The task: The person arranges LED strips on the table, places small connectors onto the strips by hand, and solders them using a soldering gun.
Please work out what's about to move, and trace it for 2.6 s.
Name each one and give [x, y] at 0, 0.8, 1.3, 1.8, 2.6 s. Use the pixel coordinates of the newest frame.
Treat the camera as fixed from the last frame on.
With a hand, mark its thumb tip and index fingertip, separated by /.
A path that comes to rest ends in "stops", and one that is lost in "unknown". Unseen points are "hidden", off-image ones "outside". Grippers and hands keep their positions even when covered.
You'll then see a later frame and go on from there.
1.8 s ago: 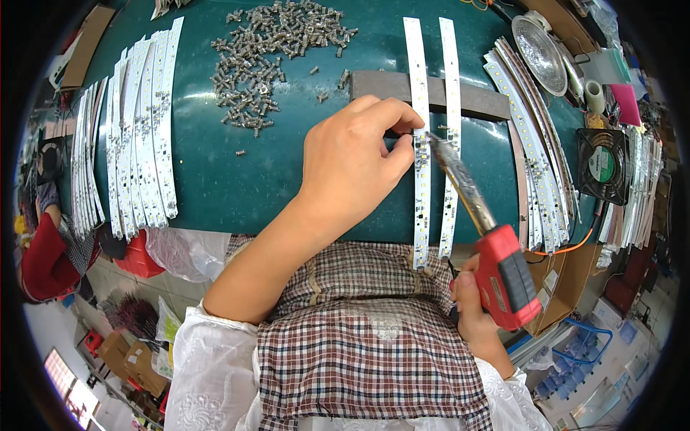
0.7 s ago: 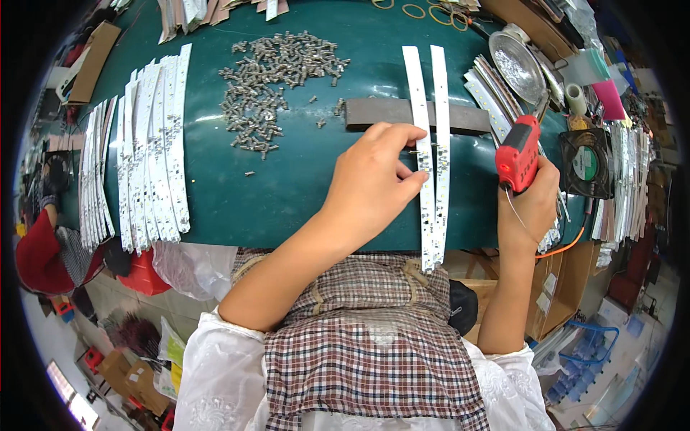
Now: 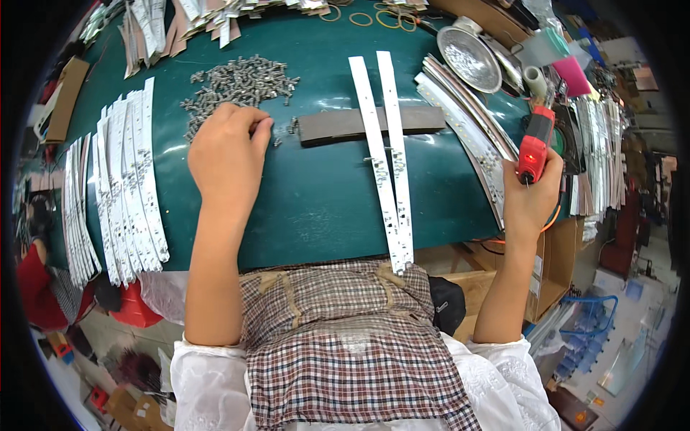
red soldering gun: [535, 143] [629, 246] [511, 174] [503, 168] [488, 174]
white LED strip: [474, 135] [610, 183] [420, 159] [416, 164] [396, 174]
left hand: [268, 124]/[263, 119] [352, 158]/[358, 147] [384, 180]/[389, 173] [389, 182]/[395, 176] [385, 184]/[385, 178]
right hand: [514, 165]/[539, 147] [603, 187]/[610, 201] [428, 205]/[462, 168] [420, 208]/[451, 169] [411, 206]/[442, 169]

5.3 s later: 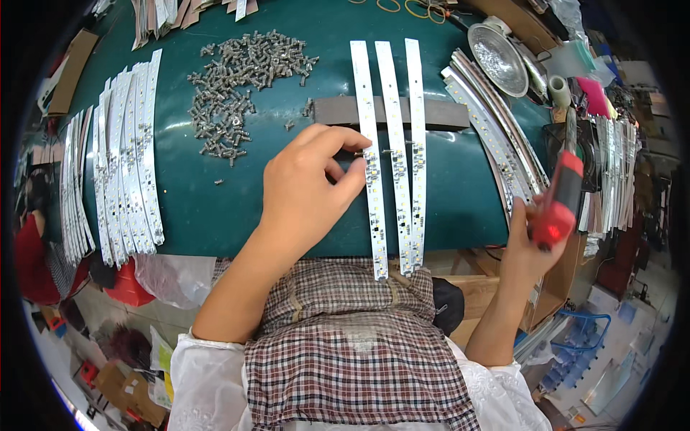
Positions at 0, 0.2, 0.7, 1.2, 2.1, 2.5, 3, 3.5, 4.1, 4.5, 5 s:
red soldering gun: [558, 199] [519, 152] [578, 168] [641, 256] [519, 184] [512, 183] [507, 184] [503, 189] [493, 261] [459, 262] [456, 264]
white LED strip: hidden hidden [552, 127] [605, 223] [438, 183] [440, 186] [433, 183] [421, 181] [357, 161] [351, 162] [349, 164]
small metal connector: [218, 181] [218, 181] [219, 182] [219, 182] [418, 187] [421, 188] [415, 189] [409, 191] hidden hidden hidden
left hand: [355, 166]/[359, 144] [372, 177]/[371, 141] [295, 170]/[286, 163] [213, 188]/[212, 175] [409, 185]/[402, 171] [413, 195]/[408, 179] [407, 195]/[403, 174] [406, 193]/[403, 175] [339, 162]/[332, 138] [338, 165]/[343, 149] [340, 165]/[345, 150]
right hand: [517, 206]/[538, 200] [512, 174]/[538, 156] [548, 175]/[569, 168] [620, 224]/[623, 221] [435, 214]/[470, 175] [432, 211]/[463, 177] [428, 216]/[461, 179] [417, 220]/[452, 182] [439, 281]/[452, 255] [416, 288]/[424, 273] [414, 285]/[421, 274]

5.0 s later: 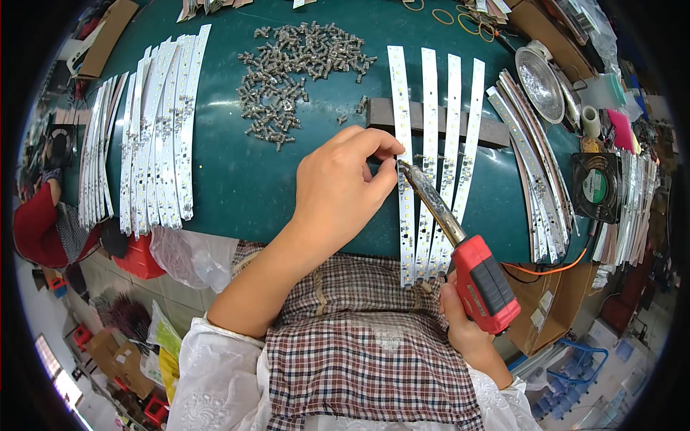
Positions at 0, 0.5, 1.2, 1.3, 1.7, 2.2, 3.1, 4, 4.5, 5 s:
red soldering gun: [480, 275] [556, 276] [611, 204] [636, 246] [636, 283] [622, 273] [547, 205] [542, 213] [563, 245] [493, 280]
white LED strip: [405, 165] [411, 163] [420, 163] [415, 162] [425, 156] stops
white LED strip: hidden hidden [590, 163] [615, 207] [615, 245] [595, 227] [470, 171] [461, 183] [383, 162] [391, 167]
left hand: [386, 166]/[393, 151] [388, 164]/[394, 149] [413, 180]/[413, 148] [409, 176]/[409, 147] [328, 101]/[324, 98] [349, 81]/[338, 82] [448, 185]/[448, 186] [449, 190]/[445, 184] [372, 151]/[369, 150] [374, 155]/[377, 141]
right hand: [438, 291]/[446, 281] [518, 268]/[531, 251] [586, 198]/[601, 198] [606, 214]/[615, 219] [624, 256]/[632, 250] [588, 248]/[614, 239] [471, 221]/[500, 193] [458, 230]/[494, 195] [493, 250]/[519, 222] [448, 297]/[458, 278]

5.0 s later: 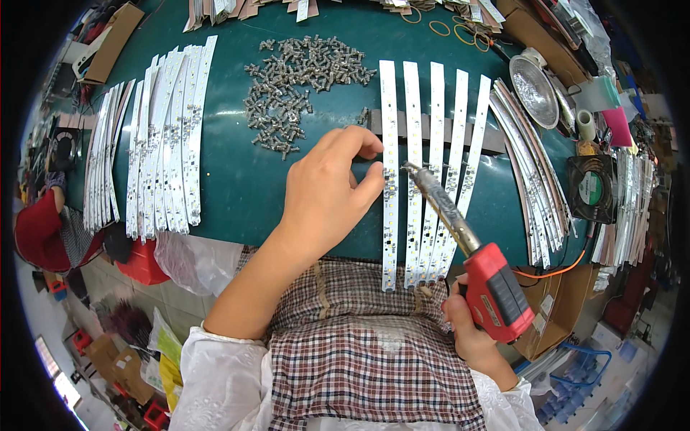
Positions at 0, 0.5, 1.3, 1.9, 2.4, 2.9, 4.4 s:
red soldering gun: [491, 282] [475, 272] [494, 282] [572, 168] [568, 172] [651, 300] [536, 195]
white LED strip: [415, 177] [415, 177] [415, 177] [415, 177] [415, 177] [425, 176] [443, 173]
white LED strip: [390, 176] [390, 175] [394, 174] [393, 174] [402, 174] hidden [428, 163]
white LED strip: hidden hidden hidden hidden [530, 142] [631, 249] [464, 188]
left hand: [374, 165]/[377, 151] [373, 171]/[379, 159] [378, 170]/[384, 158] [387, 187]/[388, 161] [396, 186]/[396, 160] [423, 187]/[420, 160] [446, 203]/[443, 181]
right hand: [447, 300]/[456, 281] [433, 292]/[439, 284] [448, 293]/[455, 283] [560, 187]/[582, 173] [557, 191]/[578, 176] [646, 253]/[649, 266] [464, 223]/[491, 196]

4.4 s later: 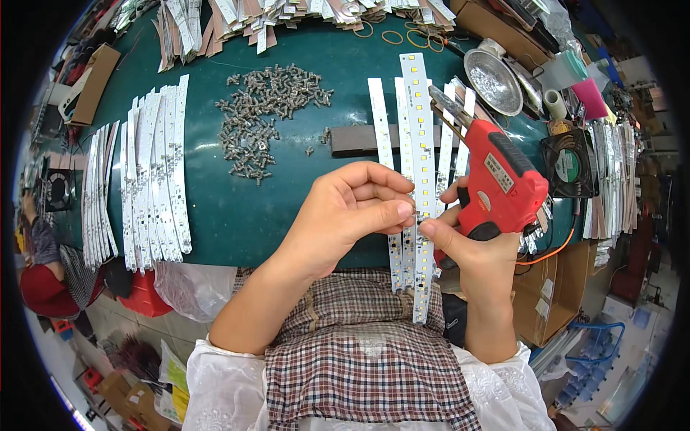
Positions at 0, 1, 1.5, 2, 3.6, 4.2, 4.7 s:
red soldering gun: [498, 183] [491, 187] [492, 192] [515, 254] [456, 271] [568, 246] [533, 146]
white LED strip: [425, 189] [419, 195] [409, 195] [358, 185] hidden [356, 183] [368, 181]
left hand: [407, 205]/[404, 185] [405, 218]/[408, 208] [402, 216]/[399, 207] [349, 180]/[343, 171] unknown
right hand: [428, 221]/[454, 191] [422, 229]/[449, 196] [418, 229]/[445, 193] [467, 272]/[480, 241] [417, 291]/[425, 285] [522, 238]/[532, 231] [524, 167]/[544, 148]

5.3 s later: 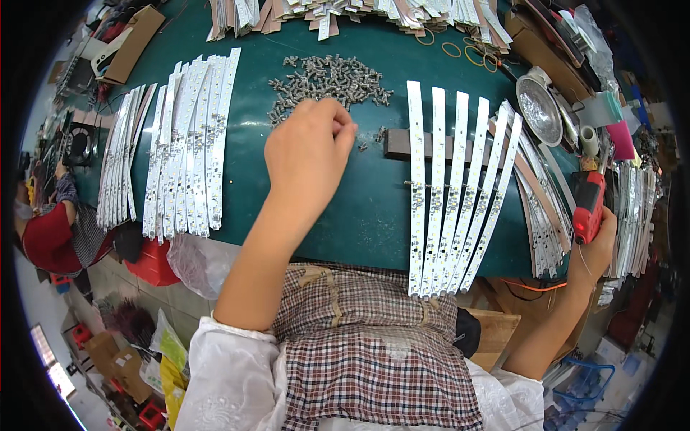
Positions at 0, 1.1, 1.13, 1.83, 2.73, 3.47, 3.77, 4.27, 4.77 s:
red soldering gun: [588, 205] [562, 216] [558, 213] [546, 213] [530, 221] [511, 293] [487, 294] [479, 286] [475, 289]
white LED strip: [561, 181] [489, 192] [479, 191] [473, 195] [454, 198] [398, 191] [398, 193] [397, 192] hidden
left hand: [354, 132]/[347, 128] [451, 187]/[451, 181] [455, 198]/[455, 191] [453, 218]/[452, 207] [440, 222]/[437, 211] [382, 186]/[379, 174] [384, 189]/[389, 177] [383, 188]/[390, 177] unknown
right hand: [579, 225]/[601, 207] [500, 228]/[528, 204] [487, 229]/[514, 203] [477, 234]/[500, 210] [462, 239]/[490, 211] [467, 308]/[477, 285] [443, 312]/[451, 298] [437, 302]/[445, 291] [438, 303]/[445, 293]

